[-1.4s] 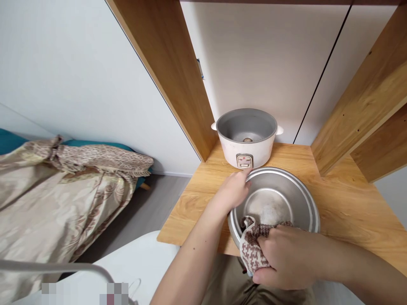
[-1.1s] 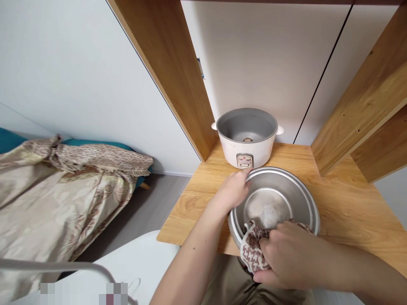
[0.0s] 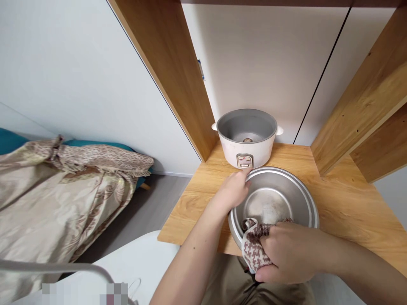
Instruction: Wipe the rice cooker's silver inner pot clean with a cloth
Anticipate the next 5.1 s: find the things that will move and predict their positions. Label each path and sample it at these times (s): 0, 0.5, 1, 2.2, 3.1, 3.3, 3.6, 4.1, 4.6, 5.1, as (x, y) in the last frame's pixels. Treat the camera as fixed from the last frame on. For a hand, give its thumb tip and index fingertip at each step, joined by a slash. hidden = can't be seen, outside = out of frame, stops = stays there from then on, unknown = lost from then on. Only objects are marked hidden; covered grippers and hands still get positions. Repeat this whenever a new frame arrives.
brown and white houndstooth cloth: (256, 244) (255, 244) (255, 246) (253, 246) (251, 233) stops
right hand: (257, 279)/(266, 262) (254, 279)/(268, 264) (253, 283)/(271, 265) (257, 279)/(266, 266) (249, 256)/(262, 249) (251, 256)/(263, 251) (250, 258)/(265, 250) (250, 258)/(264, 249) (249, 263)/(267, 252) (251, 262)/(266, 251)

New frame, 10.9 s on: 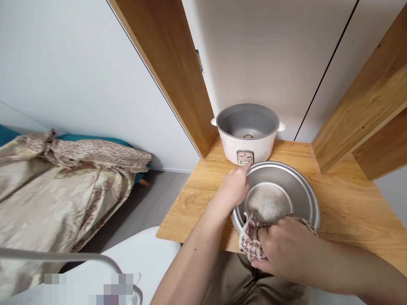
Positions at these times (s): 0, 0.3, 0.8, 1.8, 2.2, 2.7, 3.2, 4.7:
right hand: (250, 268)/(269, 252) (251, 258)/(265, 251) (249, 262)/(266, 248) (250, 265)/(265, 249) (252, 266)/(265, 249) (250, 265)/(264, 250) stops

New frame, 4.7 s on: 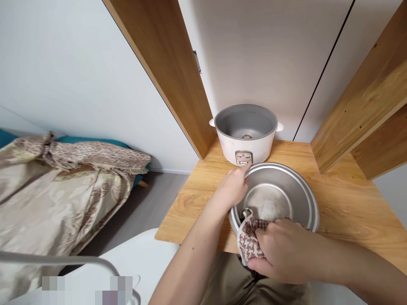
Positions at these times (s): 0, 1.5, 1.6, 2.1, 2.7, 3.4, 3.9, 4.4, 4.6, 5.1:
right hand: (247, 264)/(263, 250) (247, 268)/(265, 251) (247, 271)/(266, 251) (255, 267)/(266, 255) (252, 267)/(266, 256) (251, 271)/(269, 256) (252, 268)/(268, 254) (251, 268)/(266, 253) (251, 274)/(271, 255) (251, 273)/(270, 253)

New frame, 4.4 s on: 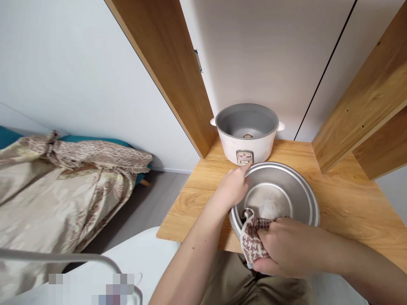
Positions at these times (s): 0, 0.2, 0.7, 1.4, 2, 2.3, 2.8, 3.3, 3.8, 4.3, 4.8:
right hand: (252, 267)/(267, 253) (251, 273)/(272, 255) (252, 273)/(270, 252) (250, 273)/(271, 256) (253, 265)/(267, 254) (259, 268)/(268, 254) (253, 263)/(266, 256) (253, 252)/(258, 248) (253, 259)/(263, 250) (252, 259)/(264, 251) (250, 261)/(264, 248)

